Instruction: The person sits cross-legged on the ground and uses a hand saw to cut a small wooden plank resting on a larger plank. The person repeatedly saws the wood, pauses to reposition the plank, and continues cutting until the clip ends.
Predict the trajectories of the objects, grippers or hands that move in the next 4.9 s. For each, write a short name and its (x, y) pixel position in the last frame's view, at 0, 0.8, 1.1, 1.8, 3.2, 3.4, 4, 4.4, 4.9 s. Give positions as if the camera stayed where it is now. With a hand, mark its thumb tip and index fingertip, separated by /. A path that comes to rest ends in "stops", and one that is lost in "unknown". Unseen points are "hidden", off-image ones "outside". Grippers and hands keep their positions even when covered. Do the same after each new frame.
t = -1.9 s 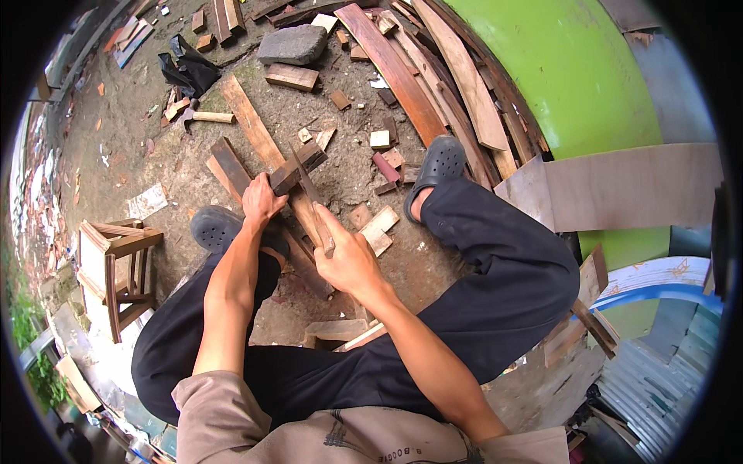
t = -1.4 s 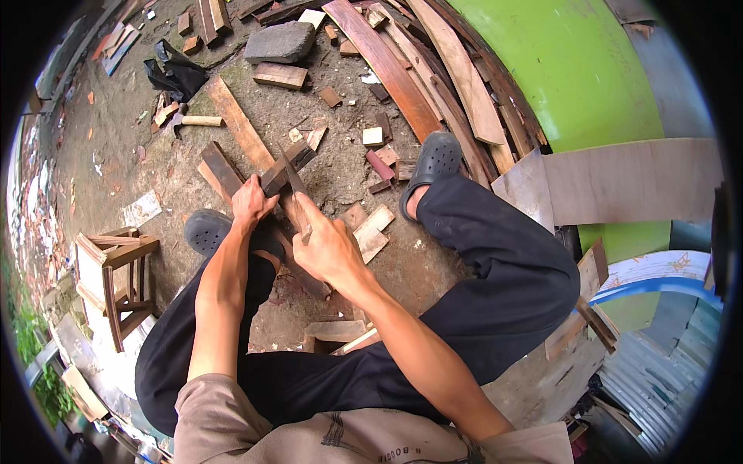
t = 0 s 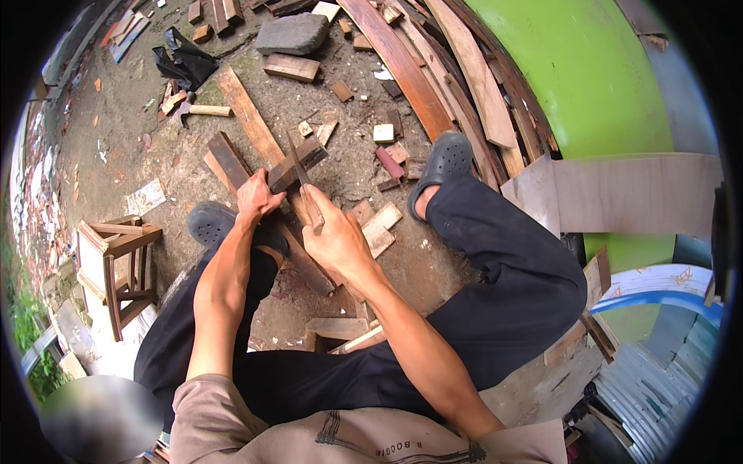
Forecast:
hand saw with wooden handle: (304, 181) (296, 181) (305, 209) (322, 224) (310, 205) (296, 164) (312, 212) (309, 199) (321, 220)
right hand: (311, 231)/(315, 187) (307, 225)/(310, 183) (319, 262)/(316, 209) (339, 279)/(335, 226) (320, 271)/(322, 217) (302, 212)/(308, 172) (322, 287)/(321, 232) (317, 268)/(319, 217) (333, 284)/(333, 230)

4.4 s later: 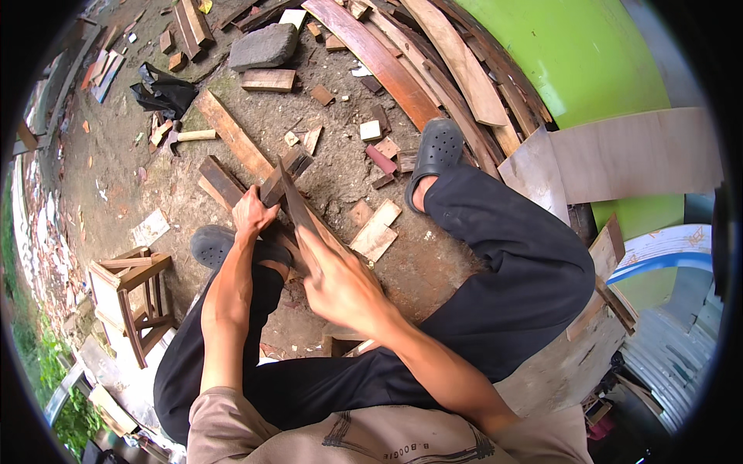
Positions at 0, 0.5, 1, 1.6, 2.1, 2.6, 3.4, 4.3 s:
hand saw with wooden handle: (298, 212) (312, 232) (301, 222) (293, 196) (294, 210) (295, 251) (414, 231) (336, 251)
long dark wooden plank: (274, 188) (272, 188) (272, 187) (272, 178) (269, 181) (276, 183) (262, 198) (273, 186)
left hand: (278, 203)/(260, 192) (275, 205)/(256, 192) (275, 204)/(255, 193) (276, 194)/(256, 185) (273, 199)/(254, 185) (275, 206)/(253, 182) (332, 187)/(303, 156) (286, 204)/(257, 186)
right hand: (315, 280)/(310, 229) (332, 295)/(325, 241) (319, 296)/(313, 243) (303, 256)/(302, 208) (319, 260)/(311, 211) (324, 309)/(312, 252) (453, 295)/(453, 249) (385, 306)/(371, 256)

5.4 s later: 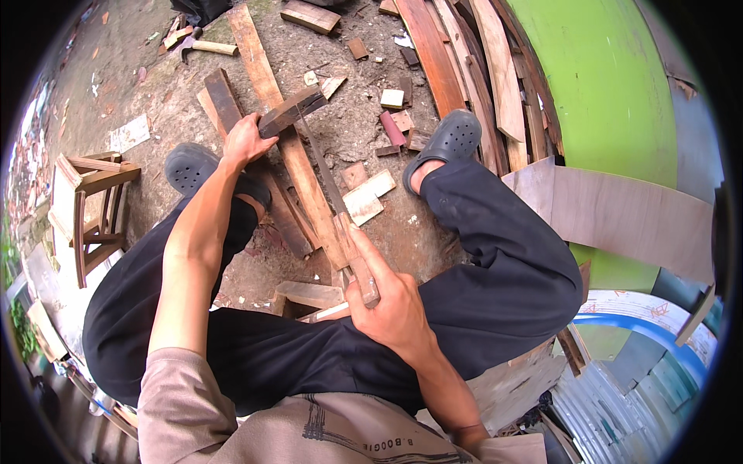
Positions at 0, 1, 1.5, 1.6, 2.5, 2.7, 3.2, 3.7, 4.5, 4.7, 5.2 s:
hand saw with wooden handle: (336, 200) (307, 121) (298, 128) (308, 159) (308, 155) (310, 133) (301, 134) (306, 149) (317, 179) (303, 126) (309, 134)
right hand: (358, 284)/(358, 229) (305, 181)/(317, 138) (294, 191)/(307, 144) (310, 229)/(322, 172) (330, 212)/(327, 155) (330, 180)/(327, 133) (312, 177)/(314, 134) (313, 196)/(321, 141) (324, 254)/(332, 188) (307, 189)/(316, 142) (319, 205)/(325, 155)

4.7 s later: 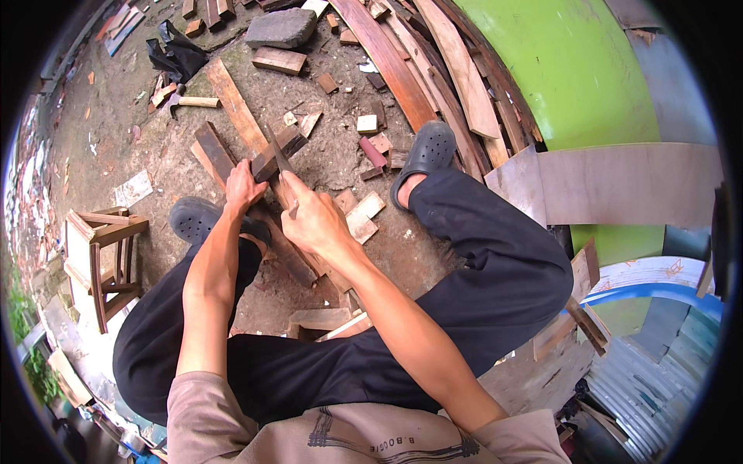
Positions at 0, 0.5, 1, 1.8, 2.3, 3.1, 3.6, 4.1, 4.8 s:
hand saw with wooden handle: (282, 165) (289, 171) (295, 188) (294, 180) (412, 288) (369, 145) (309, 142) (363, 128) (370, 114)
long dark wooden plank: (265, 164) (263, 163) (262, 163) (263, 163) (265, 158) (263, 182) (219, 261) (250, 240) (261, 254)
left hand: (262, 181)/(249, 165) (259, 181)/(248, 166) (258, 182)/(247, 170) (259, 181)/(248, 167) (259, 180)/(246, 162) (261, 211)/(266, 137) (304, 237)/(298, 153) (388, 297)/(383, 279) (320, 239)/(298, 185)
right hand: (295, 219)/(297, 176) (308, 231)/(306, 187) (312, 239)/(307, 192) (314, 240)/(310, 193) (447, 345)/(442, 292) (388, 202)/(398, 168) (409, 167)/(390, 142) (421, 162)/(407, 151) (433, 200)/(407, 137)

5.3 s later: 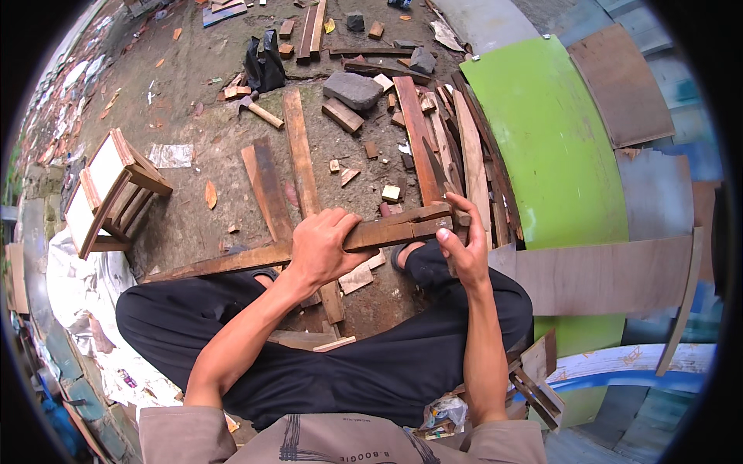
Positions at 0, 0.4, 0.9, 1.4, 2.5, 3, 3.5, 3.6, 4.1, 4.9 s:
hand saw with wooden handle: (440, 176) (441, 170) (444, 174) (445, 175) (446, 192) (419, 217) (378, 221) (370, 234) (392, 229) (365, 252)
long dark wooden plank: (290, 251) (292, 255) (295, 257) (301, 254) (297, 236) (256, 230) (259, 237) (259, 237) (311, 205) (321, 218)
left hand: (369, 251)/(357, 221) (362, 253)/(359, 229) (368, 255)/(365, 228) (394, 268)/(398, 215) (340, 245)/(348, 202) (296, 232)/(297, 198) (307, 238)/(303, 204) (305, 237)/(302, 203) (297, 224)/(297, 198) (320, 227)/(310, 208)
right hand: (438, 231)/(449, 194) (442, 241)/(448, 197) (442, 243)/(446, 206) (441, 241)/(447, 210) (432, 216)/(441, 213) (420, 226)/(427, 215) (394, 264)/(401, 238) (386, 269)/(392, 247) (398, 263)/(407, 242) (373, 295)/(378, 275)

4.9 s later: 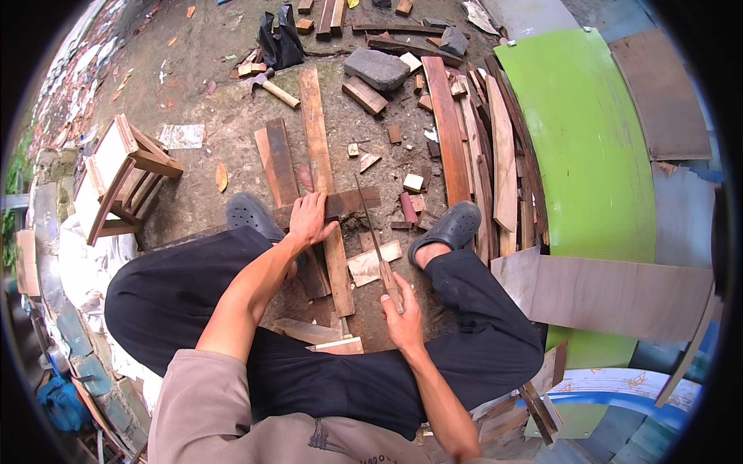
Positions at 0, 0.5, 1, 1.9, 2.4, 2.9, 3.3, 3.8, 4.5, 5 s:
hand saw with wooden handle: (377, 249) (373, 254) (371, 259) (369, 258) (371, 251) (372, 247) (377, 246) (364, 227) (365, 244) (363, 228)
long dark wooden plank: (334, 205) (293, 215) stops
left hand: (334, 215)/(323, 195) (348, 192)/(338, 190) (349, 196)/(337, 194) (349, 193)/(336, 188) stops
right hand: (382, 298)/(390, 275) (381, 294)/(386, 278) (384, 306)/(386, 293) (381, 304)/(387, 292) (387, 298)/(390, 287) (390, 306)/(396, 291) (388, 292)/(393, 278) (377, 277)/(380, 265) (380, 291)/(382, 280) (377, 273)/(379, 261)

